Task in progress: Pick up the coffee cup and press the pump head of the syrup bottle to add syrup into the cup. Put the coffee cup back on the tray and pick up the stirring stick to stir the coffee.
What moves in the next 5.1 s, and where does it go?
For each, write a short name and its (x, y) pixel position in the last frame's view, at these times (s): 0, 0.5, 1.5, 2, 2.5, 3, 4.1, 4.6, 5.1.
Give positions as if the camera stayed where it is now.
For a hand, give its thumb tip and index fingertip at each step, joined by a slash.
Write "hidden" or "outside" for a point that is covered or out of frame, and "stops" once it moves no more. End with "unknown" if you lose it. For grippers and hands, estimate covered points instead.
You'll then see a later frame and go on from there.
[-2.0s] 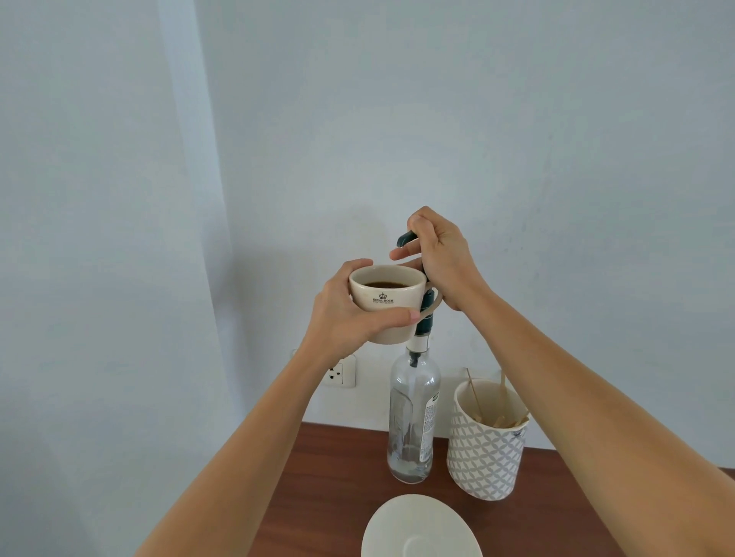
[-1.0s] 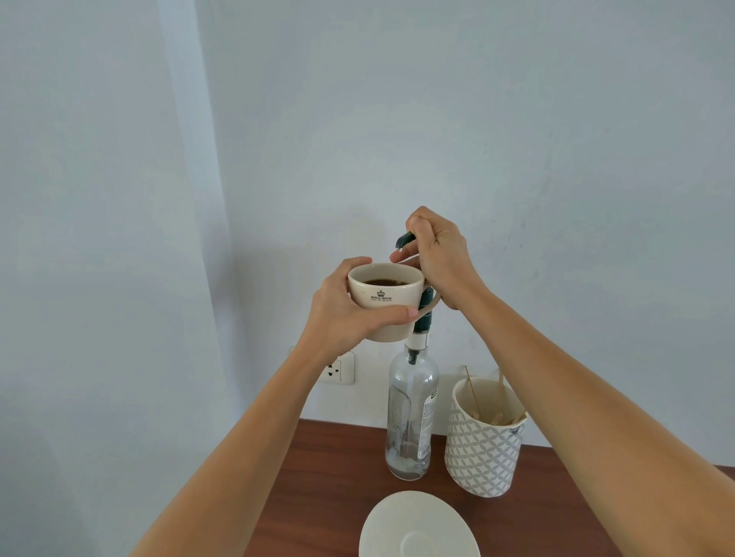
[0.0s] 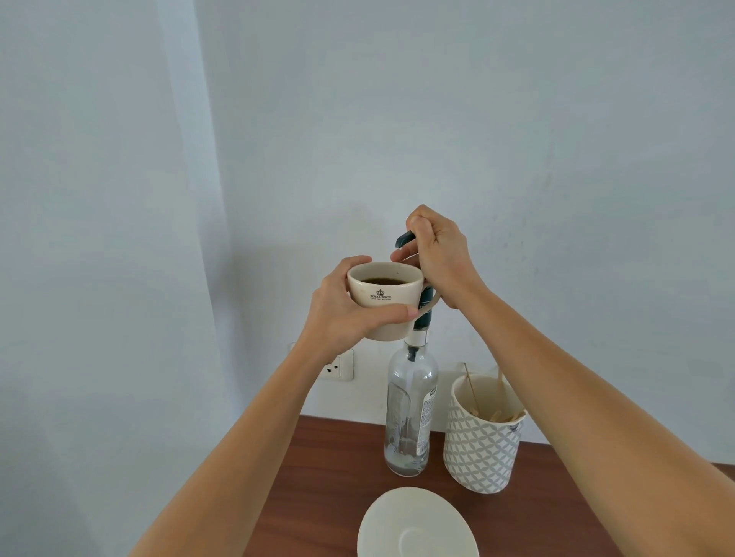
white coffee cup: (386, 299) (386, 301) (386, 307) (388, 305) (401, 373) (414, 490) (424, 526) stops
wooden stirring stick: hidden hidden hidden hidden hidden hidden (520, 414) (526, 377) (465, 504)
left hand: (414, 311)/(378, 262) (414, 314)/(378, 265) (416, 320)/(378, 268) (419, 320)/(378, 265) (434, 408)/(396, 336) (441, 542)/(407, 448) outside/(427, 479) outside/(413, 476) outside/(416, 477)
right hand: (419, 225)/(412, 240) (419, 228)/(411, 243) (420, 234)/(409, 249) (447, 215)/(446, 207) (457, 351)/(424, 350) (464, 479)/(437, 463) (492, 418)/(506, 397) (558, 351)/(556, 354) (472, 480)/(472, 494)

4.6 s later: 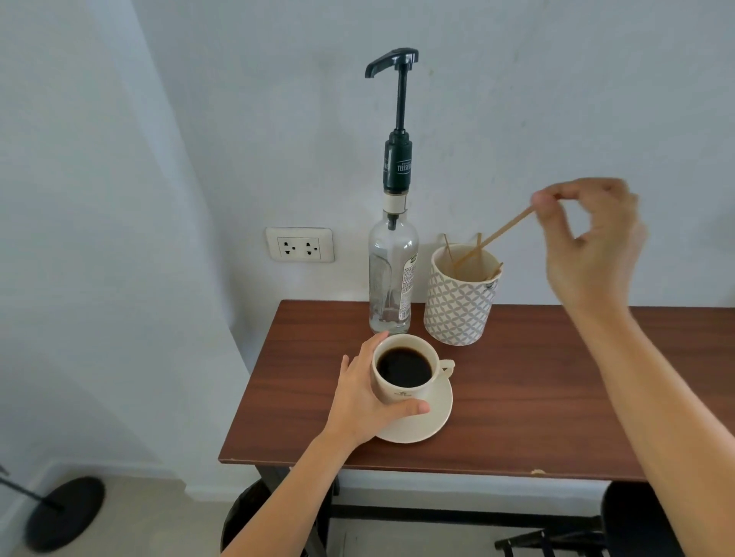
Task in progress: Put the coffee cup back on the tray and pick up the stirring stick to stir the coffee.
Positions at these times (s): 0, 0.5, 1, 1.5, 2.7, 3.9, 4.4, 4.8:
wooden stirring stick: (505, 227) (443, 346) (455, 338) (453, 343) (426, 331) (443, 339) stops
right hand: (541, 193)/(538, 200) (449, 327)/(449, 337) (442, 340)/(435, 342) (439, 346)/(434, 347) (414, 332)/(411, 339) (430, 338)/(427, 350) (425, 343)/(424, 353) (427, 333)/(424, 346)

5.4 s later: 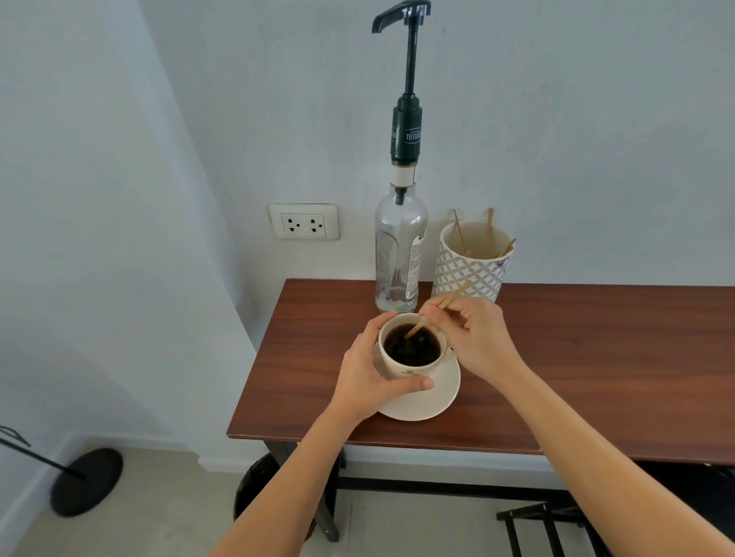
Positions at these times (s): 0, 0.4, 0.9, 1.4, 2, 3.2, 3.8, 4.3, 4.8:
wooden stirring stick: (439, 309) (435, 312) (448, 305) (453, 308) (430, 319) (447, 305) (472, 309) (507, 298) (275, 322)
left hand: (434, 380)/(400, 314) (434, 381)/(400, 315) (434, 380)/(401, 316) (434, 379)/(403, 314) (433, 381)/(402, 315) (432, 380)/(399, 315) (430, 384)/(402, 317) (425, 385)/(381, 300) (145, 329)/(139, 315)
right hand: (427, 310)/(423, 321) (420, 315)/(416, 324) (436, 305)/(434, 315) (441, 306)/(441, 319) (419, 319)/(416, 332) (434, 303)/(431, 314) (469, 300)/(457, 306) (511, 283)/(497, 295) (280, 309)/(263, 319)

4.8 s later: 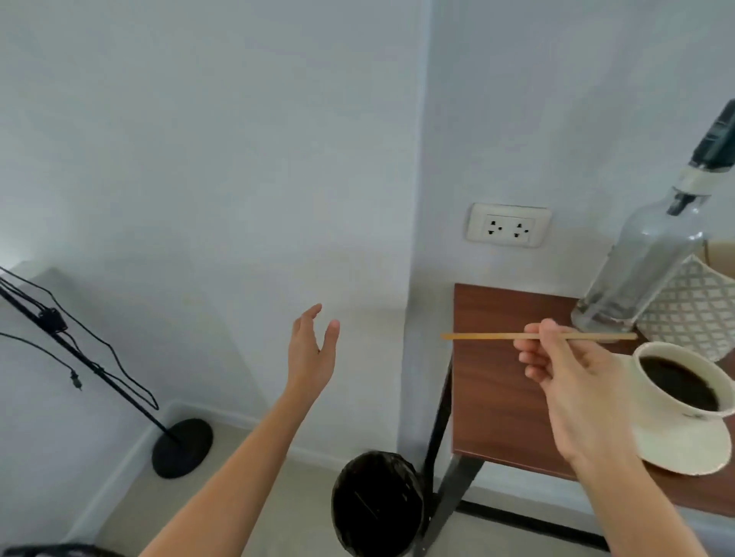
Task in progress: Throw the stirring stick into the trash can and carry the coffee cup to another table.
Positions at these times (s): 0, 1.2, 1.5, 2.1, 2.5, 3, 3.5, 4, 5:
white coffee cup: (675, 390) (675, 390) (675, 390) (675, 390) (663, 405) (673, 440) (679, 468) (660, 524) hidden
white saucer: (661, 420) (661, 420) (661, 420) (632, 412) (635, 432) (639, 466) (644, 494) (628, 550) hidden
left hand: (333, 321)/(320, 305) (323, 326)/(320, 301) (443, 330)/(449, 310) (612, 407)/(588, 369) (611, 425)/(587, 381) (608, 452)/(593, 403) (608, 485)/(587, 425) outside/(555, 512) unknown
right hand: (545, 322)/(524, 331) (369, 356)/(368, 357) (535, 345)/(524, 343) (685, 435)/(703, 415) (685, 452)/(715, 428) (692, 497)/(728, 459) (684, 530)/(713, 472) outside/(682, 495) unknown

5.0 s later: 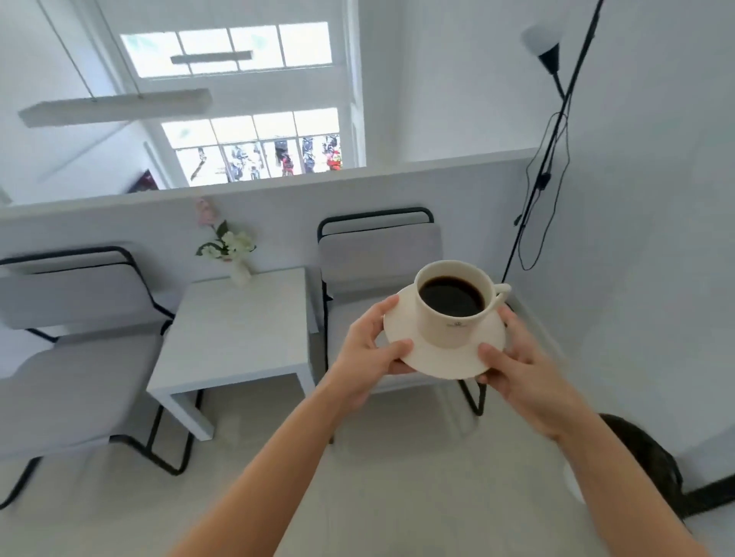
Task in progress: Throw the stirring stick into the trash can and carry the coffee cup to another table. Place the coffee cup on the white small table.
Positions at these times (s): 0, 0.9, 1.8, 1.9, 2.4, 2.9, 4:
white coffee cup: (452, 303) (143, 266) (169, 276) (179, 283) (219, 318) (233, 331) (234, 333)
white saucer: (444, 328) (152, 284) (171, 286) (180, 293) (220, 326) (233, 337) (233, 338)
left hand: (410, 345)/(402, 300) (130, 302)/(110, 276) (153, 287)/(154, 280) (165, 295)/(163, 287) (208, 332)/(206, 318) (220, 344)/(218, 330) (221, 343)/(217, 330)
right hand: (478, 348)/(480, 299) (174, 283)/(183, 255) (180, 291)/(196, 272) (188, 296)/(203, 279) (224, 327)/(238, 313) (238, 340)/(250, 324) (242, 341)/(254, 323)

